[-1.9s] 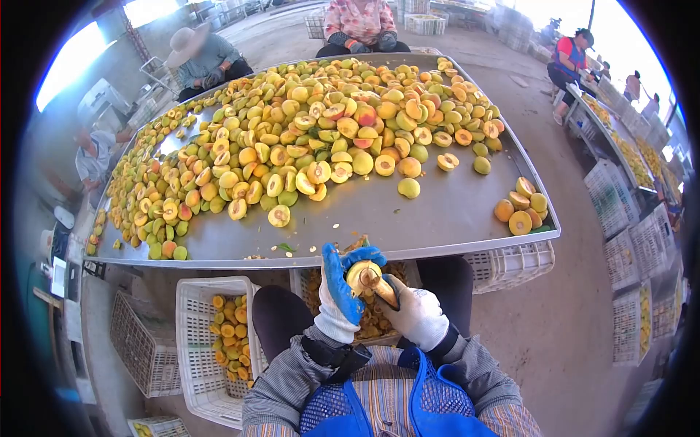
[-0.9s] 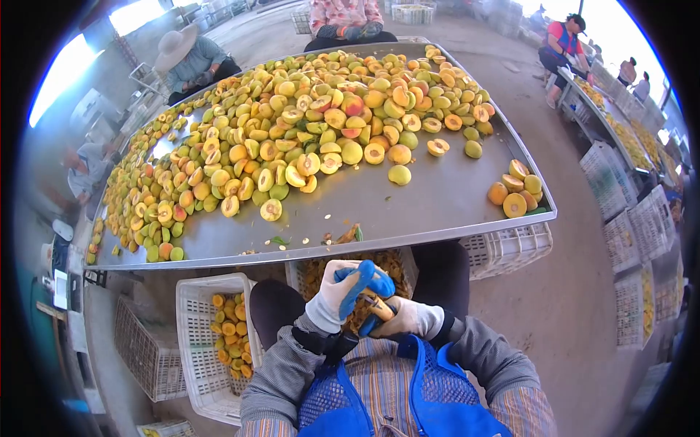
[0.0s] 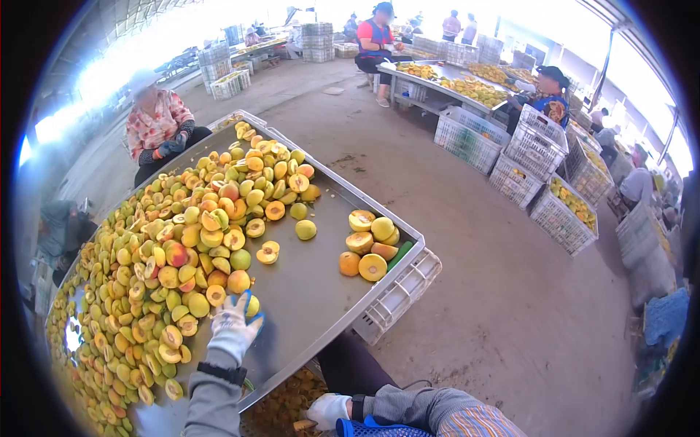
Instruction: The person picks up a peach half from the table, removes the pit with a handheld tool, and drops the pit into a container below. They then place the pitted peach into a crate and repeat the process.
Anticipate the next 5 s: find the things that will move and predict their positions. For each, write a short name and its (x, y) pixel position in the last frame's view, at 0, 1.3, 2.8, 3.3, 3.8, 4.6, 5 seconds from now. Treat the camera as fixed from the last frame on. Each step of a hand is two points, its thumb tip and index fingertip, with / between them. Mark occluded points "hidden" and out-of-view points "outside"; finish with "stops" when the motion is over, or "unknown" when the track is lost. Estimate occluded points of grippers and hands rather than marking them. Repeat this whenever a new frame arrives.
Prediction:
wooden-handled pitting tool: (304, 424) (306, 382) outside outside (294, 426) (242, 430) (243, 436)
yellow-green peach half: (249, 305) (276, 394) outside outside hidden hidden hidden
yellow-green peach half: (174, 389) (174, 389) (174, 389) (174, 389) (174, 389) (185, 416) outside
left hand: (259, 323)/(244, 295) (262, 381)/(279, 366) outside outside outside (175, 415)/(176, 397) outside/(203, 421)
right hand: (321, 427)/(315, 418) (312, 395)/(302, 371) outside outside (303, 436)/(297, 417) outside/(238, 420) outside/(241, 425)

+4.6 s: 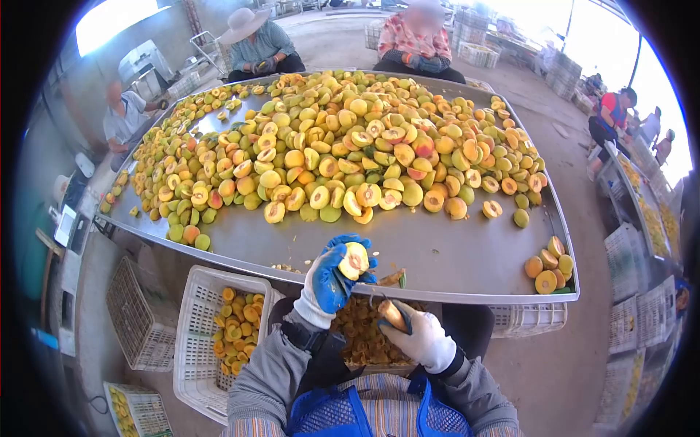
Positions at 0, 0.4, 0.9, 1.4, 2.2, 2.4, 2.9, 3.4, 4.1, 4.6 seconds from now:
wooden-handled pitting tool: (390, 312) (387, 317) (388, 327) (386, 329) (389, 347) (387, 352) (372, 349) (376, 337) (385, 352) (385, 334)
yellow-green peach half: (352, 260) (370, 306) (375, 321) (374, 324) (385, 338) (383, 346) (348, 323) hidden hidden hidden
yellow peach half: (275, 212) (275, 212) (275, 212) (275, 212) (275, 212) (275, 212) (275, 212) (275, 212) (287, 239) (360, 321)
left hand: (345, 252)/(359, 239) (353, 287)/(379, 278) (365, 305)/(388, 302) (352, 300)/(382, 301) (398, 316)/(394, 329) (391, 321)/(397, 332) (327, 294)/(353, 304) (253, 239)/(239, 220) (295, 238)/(294, 221) (361, 311)/(367, 299)
right hand: (384, 327)/(392, 301) (381, 336)/(393, 308) (385, 338)/(389, 325) (388, 342)/(392, 324) (383, 367)/(385, 358) (376, 371)/(376, 364) (378, 361)/(379, 353) (380, 348)/(385, 331) (390, 364)/(396, 350) (382, 347)/(389, 325)

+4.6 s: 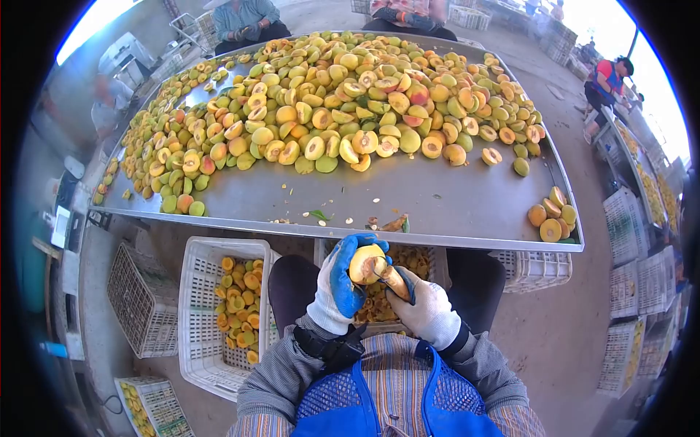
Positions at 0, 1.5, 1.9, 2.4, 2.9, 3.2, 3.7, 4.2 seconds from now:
wooden-handled pitting tool: (393, 280) (392, 288) (393, 299) (382, 298) (395, 291) (394, 297) (406, 256) (399, 269)
yellow peach half: (366, 264) (381, 278) (390, 287) (350, 271) hidden hidden hidden hidden
yellow peach half: (289, 153) (289, 153) (289, 153) (289, 153) (289, 153) (293, 159) (359, 211) (384, 257)
left hand: (366, 253)/(372, 241) (356, 250)/(386, 260) (386, 257)/(401, 271) (320, 242)/(351, 248) (275, 173)/(264, 148) (297, 163)/(295, 143) (360, 193)/(368, 195) (373, 240)/(391, 238)
right hand: (391, 294)/(396, 271) (392, 304)/(392, 296) (384, 317)/(391, 313) (393, 305)/(392, 297) (399, 301)/(403, 289) (398, 306)/(402, 296) (397, 270)/(406, 244) (396, 287)/(407, 260)

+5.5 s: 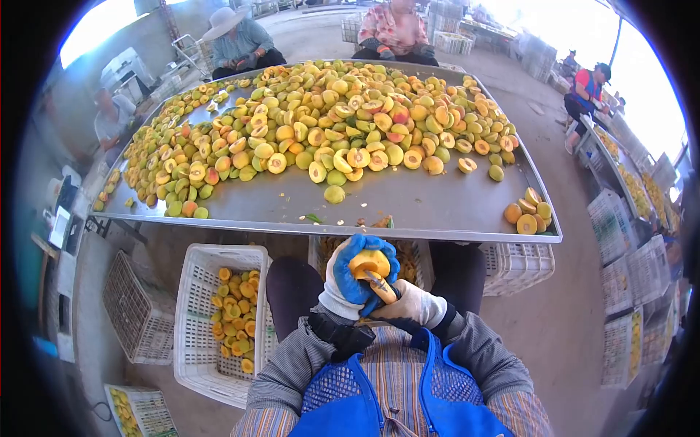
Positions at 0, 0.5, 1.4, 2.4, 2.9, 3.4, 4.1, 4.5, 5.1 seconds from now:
wooden-handled pitting tool: (381, 287) (386, 293) (407, 84) (406, 151) (446, 149) (481, 161) (502, 229) (384, 267) (368, 282)
bunch of peach halves: (372, 133) (372, 133) (382, 130) (394, 195) (395, 189) (396, 184) (367, 193) stops
red-blushed peach half: (359, 157) (359, 157) (359, 157) (382, 194) (386, 189) (386, 189) (370, 180) (352, 246) (353, 271)
left hand: (353, 246)/(378, 250) (220, 261)/(219, 259) (377, 88)/(365, 85) (391, 162)/(384, 154) (330, 167)/(318, 147) (370, 181)/(373, 156) (386, 183)/(374, 175) (325, 233)/(345, 227) (343, 257)/(356, 251)
right hand: (368, 315)/(365, 306) (387, 303)/(391, 291) (410, 88)/(412, 87) (415, 158)/(413, 147) (447, 154)/(446, 146) (478, 166)/(484, 167) (479, 236)/(486, 215) (376, 283)/(380, 254) (366, 301)/(371, 277)

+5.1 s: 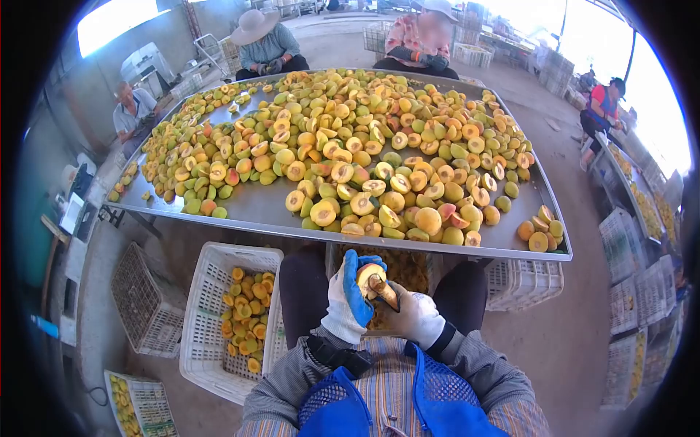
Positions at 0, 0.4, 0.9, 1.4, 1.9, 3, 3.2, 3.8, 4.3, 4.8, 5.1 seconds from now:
wooden-handled pitting tool: (384, 291) (381, 294) (384, 290) (386, 291) (368, 255) (363, 295) (378, 288) (382, 294) (369, 261) (376, 278) (366, 280)
red-blushed peach half: (371, 280) (375, 268) (348, 258) hidden hidden hidden hidden hidden hidden hidden hidden
yellow-orange peach half: (323, 213) (323, 213) (323, 213) (324, 207) (330, 228) (352, 265) (298, 256) hidden hidden hidden hidden
yellow-green peach half: (311, 224) (311, 224) (311, 224) (311, 224) (311, 224) (311, 224) (311, 224) (309, 211) (351, 244) (362, 257) (356, 254)
left hand: (362, 266)/(375, 261) (363, 238)/(381, 253) (329, 232)/(349, 241) (332, 220)/(320, 192) (313, 218)/(328, 211) (346, 239)/(367, 259) (284, 238)/(296, 246) (317, 208)/(308, 202) (341, 226)/(360, 228) (350, 229)/(372, 249) (319, 225)/(362, 242)
right hand: (381, 309)/(386, 286) (370, 310)/(371, 306) (375, 311)/(374, 307) (383, 299)/(391, 289) (362, 267)/(372, 244) (354, 311)/(349, 303) (376, 309)/(380, 304) (380, 304)/(384, 294) (369, 275)/(374, 248) (377, 289)/(373, 273) (357, 295)/(358, 299)

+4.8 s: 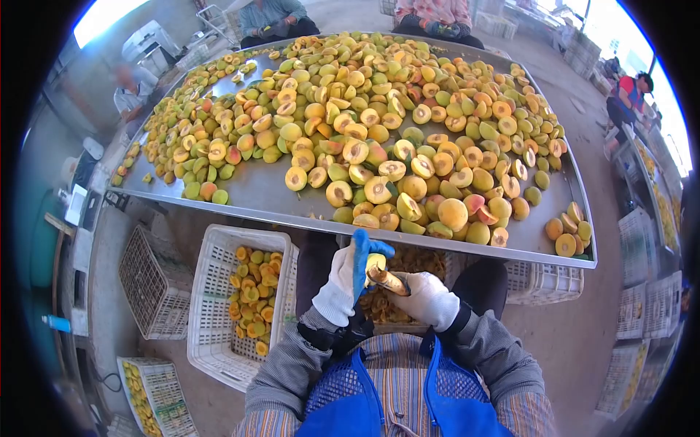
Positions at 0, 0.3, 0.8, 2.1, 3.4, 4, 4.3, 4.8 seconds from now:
wooden-handled pitting tool: (390, 282) (379, 285) (395, 287) (380, 268) (385, 309) (399, 291) (398, 290) (386, 270)
yellow-green peach half: (375, 265) (367, 264) (298, 249) hidden hidden hidden hidden hidden
yellow peach half: (295, 178) (295, 178) (295, 178) (362, 254) (382, 295) hidden hidden hidden
yellow peach half: (339, 193) (339, 193) (339, 193) (339, 193) (339, 193) (340, 191) (330, 186) (360, 256)
left hand: (362, 233)/(387, 253) (325, 228)/(376, 249) (289, 226)/(303, 232) (369, 249)/(369, 235) (380, 266)/(395, 284) (346, 202)/(328, 182) (337, 188)/(328, 181) (337, 232)/(372, 235)
right hand: (390, 296)/(387, 276) (368, 303)/(368, 304) (391, 313)/(394, 307) (382, 285)/(390, 255) (374, 328)/(365, 313) (401, 303)/(407, 291) (399, 304)/(405, 290) (387, 286)/(397, 252)

